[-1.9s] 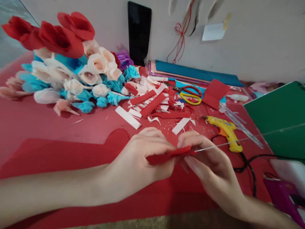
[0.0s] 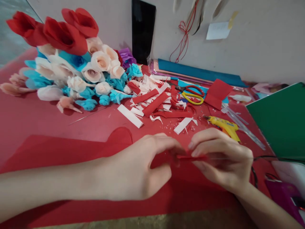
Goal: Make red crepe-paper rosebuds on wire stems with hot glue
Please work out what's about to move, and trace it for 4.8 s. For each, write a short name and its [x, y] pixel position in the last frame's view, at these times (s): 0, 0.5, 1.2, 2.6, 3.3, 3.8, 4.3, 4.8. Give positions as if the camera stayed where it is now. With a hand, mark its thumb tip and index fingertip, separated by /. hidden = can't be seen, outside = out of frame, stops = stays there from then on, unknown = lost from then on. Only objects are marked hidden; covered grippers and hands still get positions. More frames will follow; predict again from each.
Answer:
red crepe-paper rosebud on wire stem: [191, 158] [194, 160] [191, 158] [194, 167] [182, 145] stops
left hand: [170, 163]/[193, 162] [180, 164]/[189, 161] [179, 160]/[181, 163] [187, 169]/[197, 167] [181, 150]/[182, 148] [183, 151]/[182, 149] [184, 155]/[192, 153] [185, 152]/[193, 151]
right hand: [191, 161]/[193, 158] [191, 166]/[201, 168] [189, 164]/[196, 161] [192, 174]/[192, 161] [194, 164]/[186, 174] [187, 161]/[179, 166] [186, 161]/[178, 167] [185, 162]/[178, 175]

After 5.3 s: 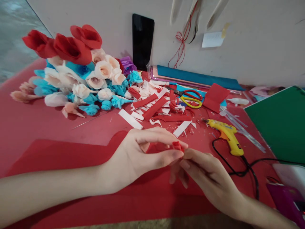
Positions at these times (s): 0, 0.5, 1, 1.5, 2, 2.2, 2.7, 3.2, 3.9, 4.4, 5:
red crepe-paper rosebud on wire stem: [178, 148] [176, 147] [182, 145] [178, 135] [175, 134] [176, 134] [176, 135] [181, 147] [181, 144] [176, 142] [170, 140]
left hand: [180, 154]/[185, 153] [177, 152]/[177, 140] [178, 152]/[181, 154] [173, 139]/[173, 136] [172, 138]/[171, 136] [173, 137]/[171, 136] [174, 139]/[171, 139] [179, 153]/[176, 155] [178, 151]/[180, 156] [174, 149]/[176, 155] [167, 143]/[167, 146]
right hand: [182, 163]/[175, 175] [175, 159]/[174, 167] [174, 160]/[170, 169] [187, 148]/[182, 158] [184, 148]/[185, 151] [183, 146]/[181, 147] [188, 132]/[186, 118] [179, 150]/[180, 151] [181, 145]/[181, 148] [194, 133]/[190, 145] [227, 136]/[229, 132]

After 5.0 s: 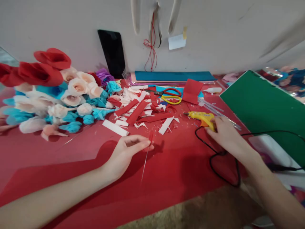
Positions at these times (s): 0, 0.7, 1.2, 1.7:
yellow hot glue gun: [204, 118] [202, 126] [201, 133] [206, 136]
left hand: [149, 141]/[149, 144] [152, 145]/[153, 149] [152, 147]/[152, 153] [151, 147]/[152, 152]

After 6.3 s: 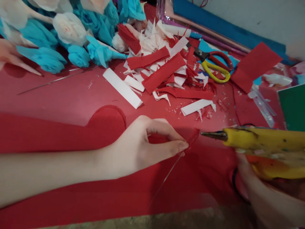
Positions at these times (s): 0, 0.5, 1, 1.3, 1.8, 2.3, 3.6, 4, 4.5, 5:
red crepe-paper rosebud on wire stem: [192, 139] [191, 139] [192, 141] [194, 145] [199, 160] [199, 163] [198, 158] [197, 159] [197, 159] [198, 156]
left hand: [186, 145]/[183, 155] [186, 145]/[182, 156] [187, 146]/[183, 158] [189, 151]/[184, 162] [189, 166]/[185, 175] [189, 168]/[185, 176] [189, 166]/[182, 175] [189, 166]/[181, 174] [189, 166]/[180, 174] [191, 163]/[185, 172]

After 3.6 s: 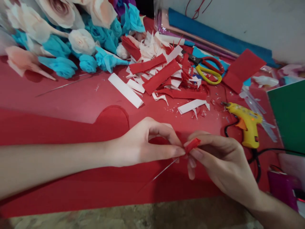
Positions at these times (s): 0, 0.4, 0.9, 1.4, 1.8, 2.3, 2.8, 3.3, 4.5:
red crepe-paper rosebud on wire stem: [191, 146] [191, 147] [191, 147] [191, 144] [192, 142] [192, 140] [193, 140] [191, 138] [192, 141]
left hand: [183, 152]/[178, 160] [184, 152]/[177, 159] [184, 153]/[177, 159] [185, 150]/[181, 158] [184, 148]/[182, 157] [182, 145]/[184, 154] [181, 147]/[183, 155] [181, 146]/[180, 152] [184, 147]/[184, 153]
right hand: [191, 153]/[190, 149] [191, 151]/[191, 149] [200, 145]/[191, 148] [190, 153]/[189, 145] [188, 151]/[188, 145] [189, 149]/[189, 143] [189, 149]/[190, 141] [186, 152]/[192, 138] [195, 147]/[196, 134]

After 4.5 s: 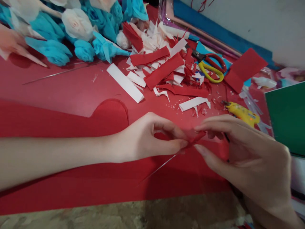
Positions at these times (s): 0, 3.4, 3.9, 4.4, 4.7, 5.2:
left hand: [187, 144]/[187, 150] [186, 145]/[185, 150] [185, 145]/[184, 148] [186, 146]/[181, 149] stops
right hand: [197, 145]/[200, 131] [204, 141]/[208, 137] unknown

